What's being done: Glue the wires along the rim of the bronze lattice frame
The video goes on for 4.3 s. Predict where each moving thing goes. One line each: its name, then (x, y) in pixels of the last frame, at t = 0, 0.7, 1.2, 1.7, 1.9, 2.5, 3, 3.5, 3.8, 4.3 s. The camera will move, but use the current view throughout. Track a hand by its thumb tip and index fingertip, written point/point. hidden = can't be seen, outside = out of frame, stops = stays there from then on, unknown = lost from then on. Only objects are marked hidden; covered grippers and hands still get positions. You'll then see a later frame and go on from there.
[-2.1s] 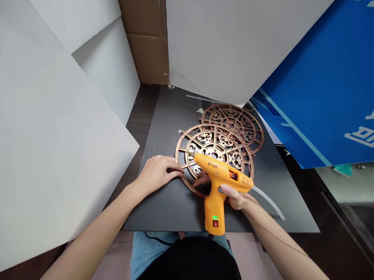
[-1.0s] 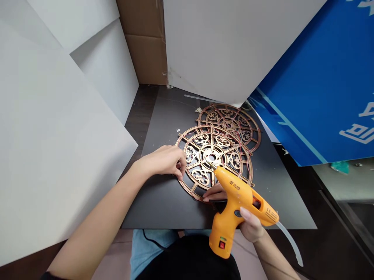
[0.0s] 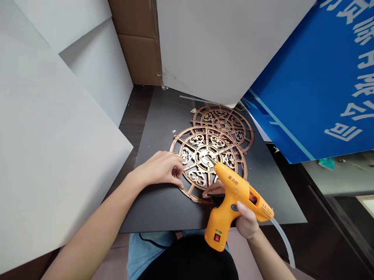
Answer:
orange hot glue gun: (235, 199) (234, 200) (238, 203) (238, 218) (238, 223) (270, 181) (166, 140) (166, 142) (170, 133) (171, 131)
left hand: (184, 187)/(175, 180) (189, 187)/(184, 184) (187, 187)/(183, 190) (187, 188)/(183, 191) (187, 188)/(183, 191) (188, 187)/(185, 191) (172, 181)/(157, 163) (159, 168)/(163, 170) (167, 156)/(171, 160) (166, 141)/(164, 149)

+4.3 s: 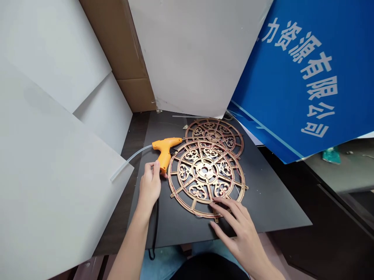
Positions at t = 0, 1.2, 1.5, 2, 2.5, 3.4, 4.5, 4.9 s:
left hand: (160, 160)/(161, 167) (187, 200)/(188, 203) (189, 201)/(190, 204) (190, 201)/(189, 205) (192, 202)/(191, 206) (196, 204)/(194, 208) stops
right hand: (215, 222)/(211, 205) (217, 214)/(213, 216) (216, 213)/(212, 213) (202, 214)/(193, 208) (203, 214)/(196, 208) (225, 213)/(221, 214) (216, 211)/(218, 216) (212, 211)/(212, 215)

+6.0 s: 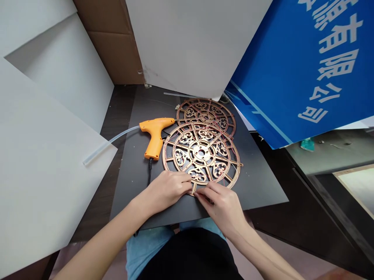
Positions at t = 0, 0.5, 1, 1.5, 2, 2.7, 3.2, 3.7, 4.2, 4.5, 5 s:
right hand: (198, 190)/(196, 194) (197, 190)/(197, 196) (207, 207)/(201, 196) (209, 208)/(205, 196) (205, 205)/(201, 195) (204, 206)/(198, 194) (208, 205)/(197, 193) stops

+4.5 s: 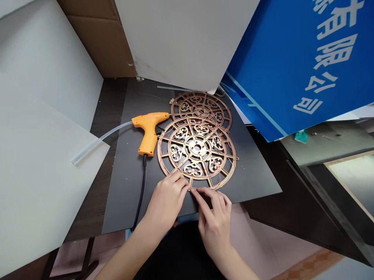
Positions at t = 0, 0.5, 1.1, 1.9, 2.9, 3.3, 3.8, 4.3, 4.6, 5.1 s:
right hand: (204, 202)/(192, 190) (203, 200)/(195, 190) (206, 199)/(203, 190) (207, 199)/(205, 190) (211, 195)/(206, 190) (206, 197)/(200, 189) (203, 196)/(197, 190) stops

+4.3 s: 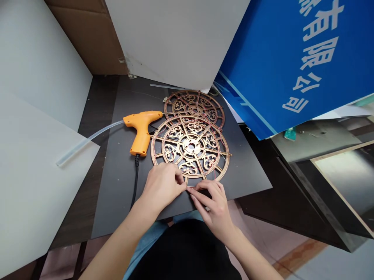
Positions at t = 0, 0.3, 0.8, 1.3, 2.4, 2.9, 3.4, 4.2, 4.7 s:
left hand: (180, 182)/(181, 187) (180, 183)/(182, 188) (181, 183)/(182, 188) (181, 183)/(182, 187) (186, 208)/(192, 189) (184, 211)/(184, 187) (178, 211)/(179, 190) (173, 206)/(174, 187) (171, 205)/(172, 186)
right hand: (195, 195)/(187, 189) (197, 197)/(188, 189) (196, 197)/(188, 189) (192, 194)/(189, 186) (195, 179)/(184, 186) (188, 181)/(177, 185) (184, 184)/(172, 187) (180, 174)/(169, 184) (174, 179)/(165, 183)

